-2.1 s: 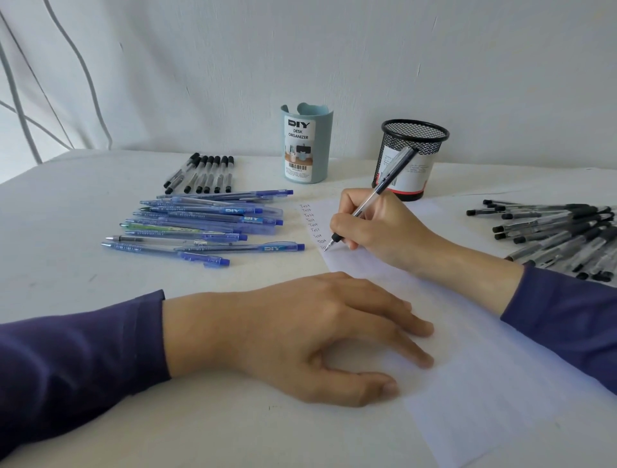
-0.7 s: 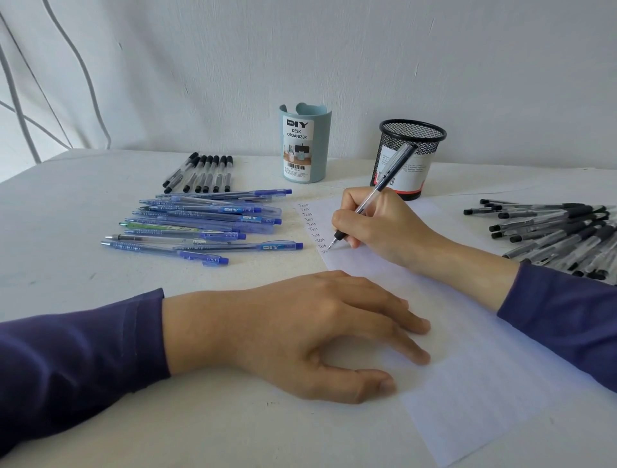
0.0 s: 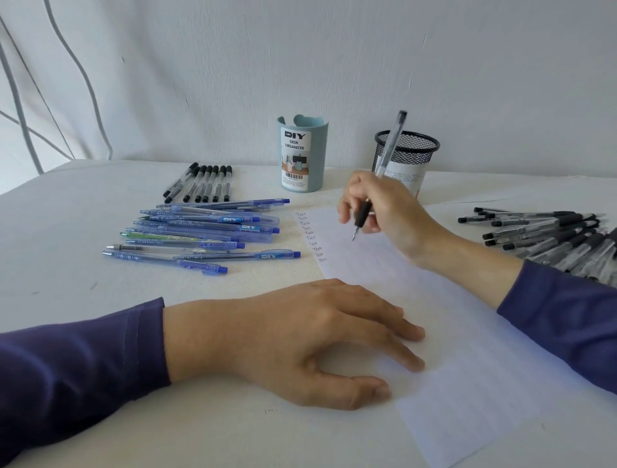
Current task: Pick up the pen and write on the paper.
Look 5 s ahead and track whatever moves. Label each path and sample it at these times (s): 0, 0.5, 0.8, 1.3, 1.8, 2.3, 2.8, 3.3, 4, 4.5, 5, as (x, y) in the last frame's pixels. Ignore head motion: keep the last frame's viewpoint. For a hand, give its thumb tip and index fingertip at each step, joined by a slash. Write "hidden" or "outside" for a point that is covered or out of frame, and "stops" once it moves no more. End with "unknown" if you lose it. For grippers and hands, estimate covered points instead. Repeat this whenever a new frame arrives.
clear pen with black grip: (380, 174) (370, 216) (370, 238) (389, 243) (355, 180) (179, 171) (183, 180) stops
clear pen with black grip: hidden hidden hidden hidden (487, 197) (442, 215) (434, 222) (426, 208) (403, 160) (369, 195) (414, 187)
left hand: (380, 378)/(410, 348) (383, 377)/(414, 349) (383, 374)/(416, 349) (375, 254)/(391, 239) (347, 185)/(349, 179) (181, 173)/(167, 185) (195, 177)/(187, 166) (195, 172)/(186, 177) (403, 349)/(426, 346) (392, 343)/(423, 345) (393, 344)/(425, 342)
right hand: (349, 185)/(354, 209) (355, 212)/(349, 215) (360, 237)/(351, 230) (466, 203)/(450, 206) (467, 191)/(460, 187) (373, 221)/(373, 202) (368, 232)/(382, 222) (363, 242)/(372, 210) (373, 170)/(356, 175) (355, 206)/(371, 148) (361, 177)/(384, 192)

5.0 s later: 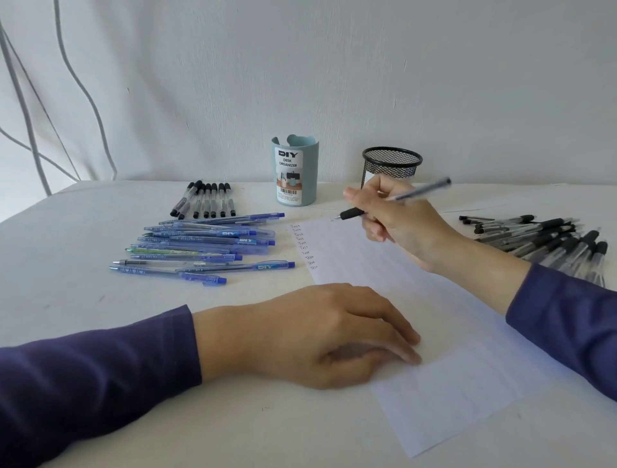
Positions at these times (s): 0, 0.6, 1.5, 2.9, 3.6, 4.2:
clear pen with black grip: (395, 200) (350, 219) (349, 221) (379, 176) (383, 228) (380, 252)
left hand: (378, 345)/(408, 342) (387, 369)/(413, 346) (388, 369)/(415, 345) (390, 369)/(414, 347) (391, 369)/(418, 346) (369, 258)/(378, 246)
right hand: (347, 192)/(369, 205) (311, 231)/(338, 246) (310, 236)/(337, 250) (332, 175)/(348, 212) (375, 233)/(355, 213) (468, 202)/(441, 196)

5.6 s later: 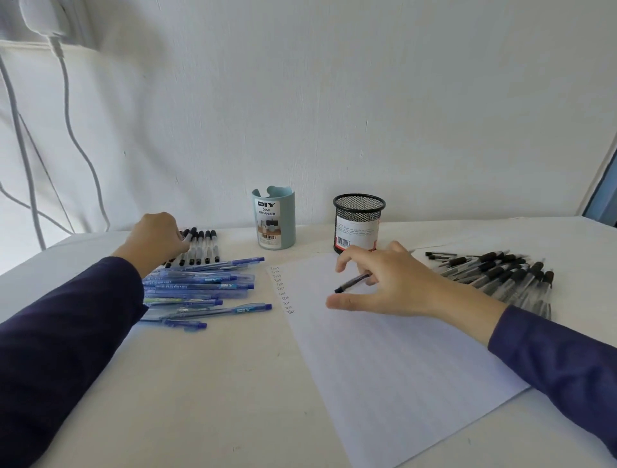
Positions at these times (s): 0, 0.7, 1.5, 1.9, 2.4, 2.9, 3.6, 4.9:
clear pen with black grip: (374, 271) (377, 220) (326, 260) (323, 255) (330, 264) (362, 251) (341, 261) (325, 267)
blue pen with DIY logo: (218, 312) (218, 312) (218, 312) (218, 312) (218, 312) (218, 312) (215, 319) (196, 321)
left hand: (179, 247)/(173, 252) (355, 343)/(357, 342) (367, 387)/(389, 386) (364, 390)/(389, 388) (358, 402)/(384, 384) (275, 261)/(282, 260) (264, 310)/(283, 267) (277, 286)/(285, 273)
right hand: (329, 299)/(338, 274) (348, 204)/(325, 226) (304, 278)/(332, 212) (304, 273)/(326, 203) (293, 263)/(300, 277) (315, 242)/(328, 265) (299, 265)/(314, 287) (286, 282)/(306, 297)

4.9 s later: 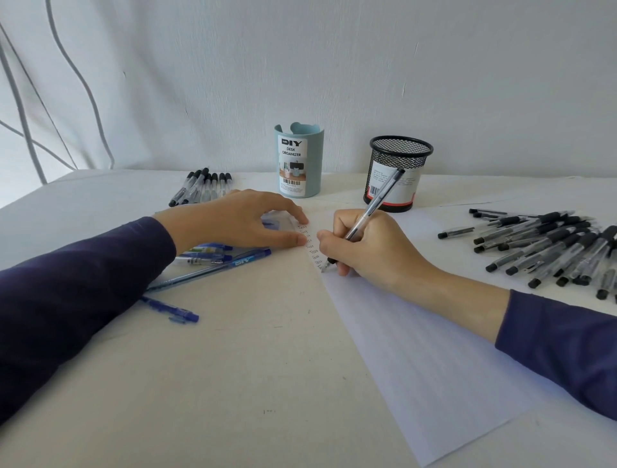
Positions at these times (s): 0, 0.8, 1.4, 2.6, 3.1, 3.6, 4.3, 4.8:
clear pen with black grip: (366, 217) (367, 216) (366, 215) (343, 243) (356, 202) (204, 176) hidden hidden
clear pen with black grip: (469, 230) (469, 230) (469, 230) (469, 230) (468, 232) (387, 215) (394, 233) (387, 242)
translucent blue pen: (154, 303) (154, 303) (154, 303) (154, 303) (154, 303) (154, 303) (154, 303) (168, 295)
left hand: (307, 237)/(312, 224) (308, 237)/(314, 225) (306, 238)/(312, 225) (338, 210)/(327, 216) (341, 210)/(353, 204) (206, 164)/(203, 176) (263, 225)/(240, 219) (212, 293)/(212, 287)
right hand: (318, 233)/(343, 251) (319, 235)/(348, 249) (323, 237)/(349, 249) (349, 229)/(327, 223) (472, 228)/(454, 230) (370, 215)/(351, 217) (351, 234)/(344, 229) (354, 237)/(345, 237)

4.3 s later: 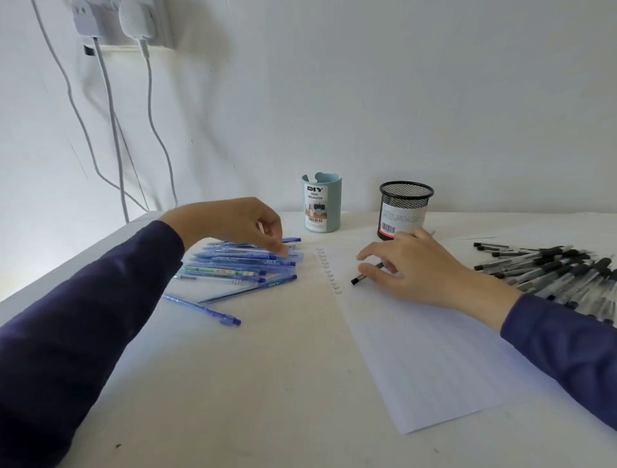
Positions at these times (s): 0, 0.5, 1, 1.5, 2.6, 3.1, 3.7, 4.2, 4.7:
clear pen with black grip: (389, 260) (383, 265) (394, 257) (393, 252) (363, 248) (363, 249) (366, 249) (365, 249) (371, 241)
translucent blue pen: (196, 306) (221, 300) (264, 269) (260, 250) hidden hidden hidden hidden hidden
left hand: (290, 253)/(272, 249) (250, 304)/(250, 299) (279, 278)/(287, 272) (280, 254)/(286, 253) (305, 279)/(318, 273) stops
right hand: (358, 261)/(355, 258) (359, 263)/(355, 264) (369, 255)/(363, 259) (359, 267)/(367, 254) (338, 270)/(353, 279) (340, 270)/(349, 279) (341, 270)/(355, 281) (342, 270)/(354, 279) (348, 253)/(348, 271)

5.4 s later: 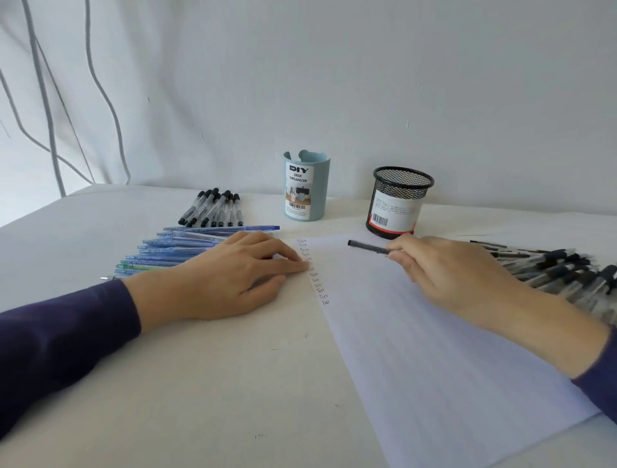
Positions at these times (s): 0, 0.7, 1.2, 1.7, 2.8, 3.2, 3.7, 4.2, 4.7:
clear pen with black grip: (392, 253) (375, 286) (368, 289) (377, 288) (222, 181) (219, 207) hidden hidden hidden
clear pen with black grip: hidden hidden hidden hidden (376, 266) (373, 269) (393, 271) (396, 258) (378, 258)
left hand: (282, 274)/(306, 264) (287, 274)/(300, 273) (286, 273)/(301, 271) (350, 269)/(355, 274) (228, 181)/(222, 185) (225, 203)/(217, 204) (290, 216)/(297, 215) (309, 273)/(296, 238) (308, 277)/(295, 251)
right hand: (393, 252)/(389, 252) (368, 291)/(342, 275) (359, 290)/(339, 281) (495, 231)/(487, 227) (359, 272)/(337, 259) (352, 285)/(346, 277) (355, 315)/(356, 250) (364, 245)/(339, 258) (321, 272)/(346, 290)

